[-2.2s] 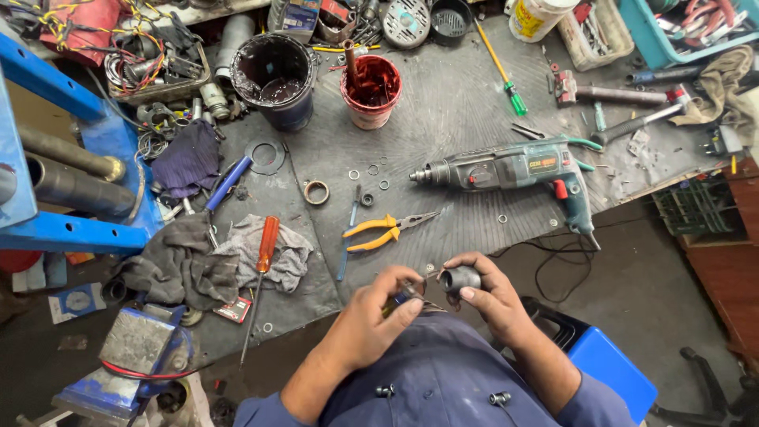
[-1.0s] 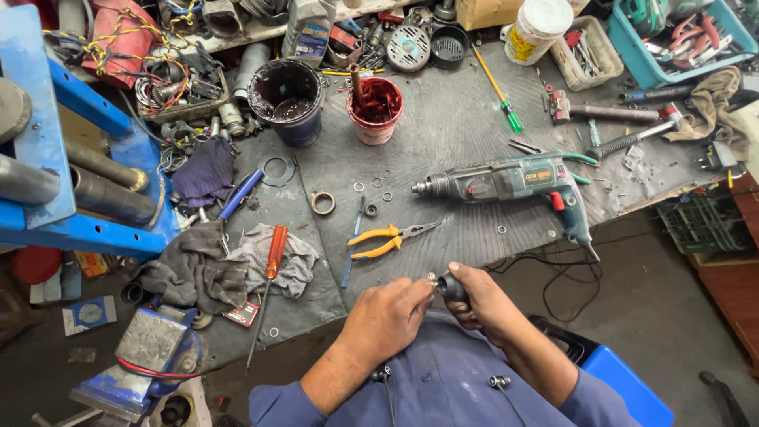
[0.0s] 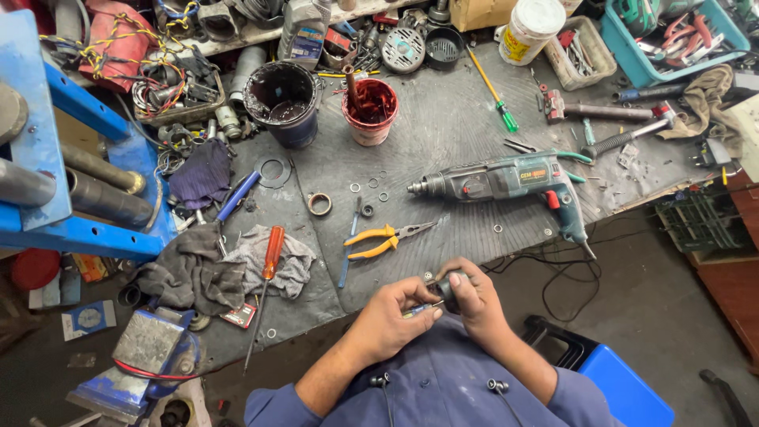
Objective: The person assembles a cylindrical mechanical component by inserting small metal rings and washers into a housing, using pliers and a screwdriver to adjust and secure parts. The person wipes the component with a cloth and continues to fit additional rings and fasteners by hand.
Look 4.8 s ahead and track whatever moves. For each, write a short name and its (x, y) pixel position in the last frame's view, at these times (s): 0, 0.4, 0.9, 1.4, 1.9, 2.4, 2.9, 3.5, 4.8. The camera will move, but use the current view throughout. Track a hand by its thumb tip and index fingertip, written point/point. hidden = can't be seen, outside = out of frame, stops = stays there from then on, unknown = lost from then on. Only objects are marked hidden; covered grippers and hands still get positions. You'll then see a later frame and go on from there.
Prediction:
black cylindrical chuck sleeve: (449, 292) (455, 290) (458, 291) (477, 271) (450, 280) (456, 282) (460, 271) (456, 250) (546, 205)
small blue and yellow screwdriver: (420, 310) (411, 296) (419, 291) (340, 263) (417, 309) (412, 298) (337, 261) (397, 267) (539, 210)
left hand: (440, 313)/(437, 305) (431, 297)/(431, 292) (436, 302)/(430, 303) (352, 263)/(354, 251) (434, 306)/(438, 291) (441, 304)/(437, 293) (354, 252)/(333, 223) (410, 265)/(405, 237) (550, 210)/(548, 201)
right hand: (452, 277)/(442, 281) (450, 286)/(445, 280) (455, 295)/(450, 283) (504, 251)/(466, 259) (470, 276)/(437, 267) (473, 286)/(444, 266) (470, 281)/(452, 257) (452, 270)/(448, 238) (542, 193)/(536, 203)

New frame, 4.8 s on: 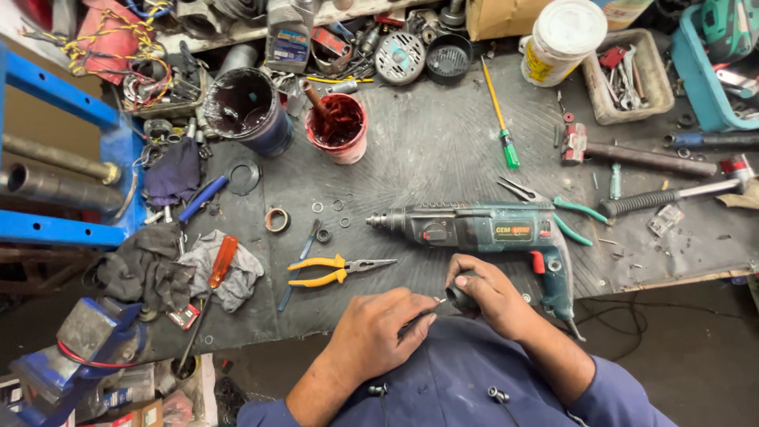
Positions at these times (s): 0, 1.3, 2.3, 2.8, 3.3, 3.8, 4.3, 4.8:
black cylindrical chuck sleeve: (464, 297) (466, 277) (480, 288) (466, 262) (461, 262) (456, 264) (484, 262) (465, 274)
small blue and yellow screwdriver: (417, 317) (428, 297) (450, 306) (417, 287) hidden hidden hidden hidden
left hand: (432, 320)/(433, 307) (447, 299)/(445, 286) (459, 313)/(461, 307) (436, 290)/(436, 277) (440, 296)/(438, 281) (418, 288)/(412, 273) (436, 299)/(441, 279) (444, 299)/(438, 286)
right hand: (460, 280)/(455, 289) (468, 259)/(458, 274) (481, 285)/(469, 272) (461, 280)/(469, 249) (473, 257)/(455, 249) (441, 266)/(442, 249) (528, 238)/(473, 243) (478, 245)/(461, 259)

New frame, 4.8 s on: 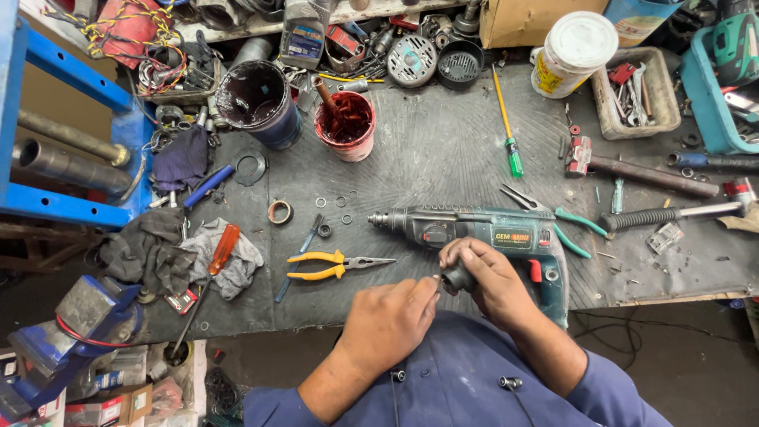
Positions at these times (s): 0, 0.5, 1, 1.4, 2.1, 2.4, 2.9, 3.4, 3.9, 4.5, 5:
black cylindrical chuck sleeve: (458, 278) (456, 286) (460, 289) (450, 288) (473, 272) (469, 279) (449, 296) (411, 290) (295, 304) (260, 326) (256, 328)
small blue and yellow screwdriver: hidden hidden (454, 306) (445, 299) (433, 289) (408, 282) (426, 287) (330, 281) (256, 309) (214, 370) (226, 364)
left hand: (435, 301)/(430, 287) (449, 319)/(436, 308) (453, 311)/(449, 317) (434, 289)/(431, 311) (433, 289)/(434, 311) (426, 287)/(423, 278) (432, 295)/(431, 280) (353, 274)/(342, 276) (276, 310)/(283, 297) (224, 376)/(242, 322) (215, 387)/(280, 336)
right hand: (472, 250)/(455, 263) (470, 243)/(460, 276) (483, 270)/(468, 285) (466, 264)/(456, 284) (489, 240)/(475, 258) (478, 258)/(462, 258) (456, 281)/(459, 263) (408, 304)/(407, 275) (295, 334)/(316, 273) (267, 347)/(269, 313) (273, 344)/(255, 328)

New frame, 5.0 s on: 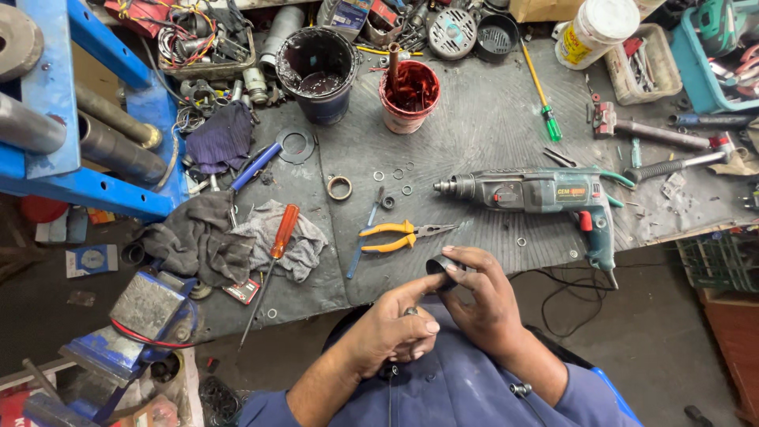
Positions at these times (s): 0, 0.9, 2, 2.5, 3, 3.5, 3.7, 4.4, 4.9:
black cylindrical chuck sleeve: (445, 272) (443, 268) hidden (475, 234) stops
small blue and yellow screwdriver: (409, 313) (314, 266) (335, 219) stops
dark grey rag: (196, 242) (196, 242) (184, 231) (194, 223) (298, 268) (374, 248) (371, 264) (377, 266) (353, 257)
left hand: (430, 327)/(450, 282) (344, 252)/(342, 256) (251, 246)/(243, 223) (234, 244)/(224, 239) (227, 249)/(252, 233) (371, 246)/(378, 238) (371, 255)/(380, 251) (377, 253)/(380, 239) (357, 228)/(374, 228)
right hand: (441, 291)/(451, 270) (432, 284)/(450, 246) (454, 249)/(451, 222) (390, 208)/(392, 186) (381, 224)/(378, 196) (389, 254)/(375, 223) (385, 265)/(371, 233) (395, 232)/(377, 229) (401, 258)/(389, 247)

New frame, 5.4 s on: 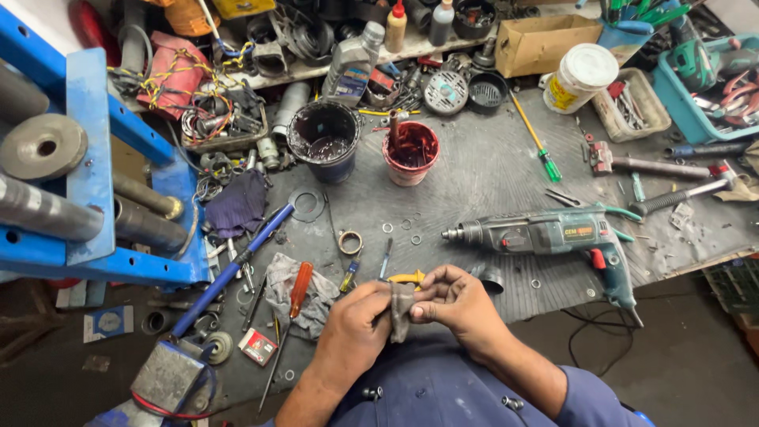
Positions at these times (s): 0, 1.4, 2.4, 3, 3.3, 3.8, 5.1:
black cylindrical chuck sleeve: (490, 280) (490, 280) (490, 280) (490, 280) (490, 280) (490, 280) (509, 273)
dark grey rag: (401, 308) (398, 329) (287, 321) (372, 305) (389, 306) (399, 303) (342, 291)
small black rubber ring: (417, 288) (409, 308) hidden (416, 251) stops
small metal washer: (407, 224) (407, 224) hidden hidden (396, 309) (413, 303) hidden
teal rotary hammer drill: (550, 232) (550, 232) (550, 232) (550, 232) (550, 232) (550, 232) (572, 222)
left hand: (395, 310)/(397, 294) (393, 345)/(393, 333) (276, 328)/(282, 310) (371, 314)/(376, 304) (389, 308)/(387, 316) (408, 312)/(409, 307) (532, 291)/(513, 262)
right hand: (417, 308)/(422, 286) (416, 332)/(409, 314) (410, 229)/(406, 225) (378, 314)/(377, 304) (400, 316)/(398, 317) (421, 315)/(422, 316) (510, 232)/(509, 204)

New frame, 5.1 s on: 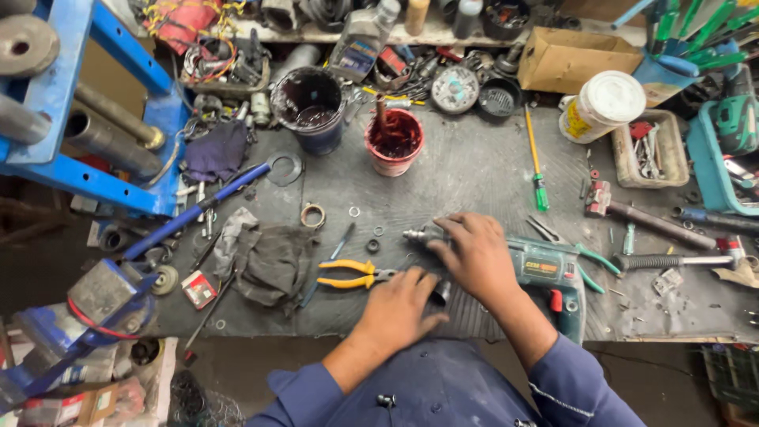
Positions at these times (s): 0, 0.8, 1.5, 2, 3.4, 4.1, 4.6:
black cylindrical chuck sleeve: (439, 292) (468, 291) (533, 267) (528, 258) (509, 295) (520, 290) (531, 276)
small metal washer: hidden hidden hidden (477, 235) hidden (572, 264) hidden
teal rotary hammer drill: (516, 259) (546, 311) (558, 298) (555, 294) (517, 304) (530, 299) (535, 287)
left hand: (440, 316)/(431, 282) (498, 333)/(483, 271) (581, 294)/(558, 242) (530, 298)/(513, 256) (427, 235)/(420, 228) (560, 273)/(564, 254) (344, 228)/(342, 210)
right hand: (433, 250)/(439, 222) (539, 349)/(498, 285) (605, 322)/(521, 204) (539, 279)/(504, 260) (504, 301)/(507, 275) (530, 308)/(517, 268) (531, 296)/(494, 242)

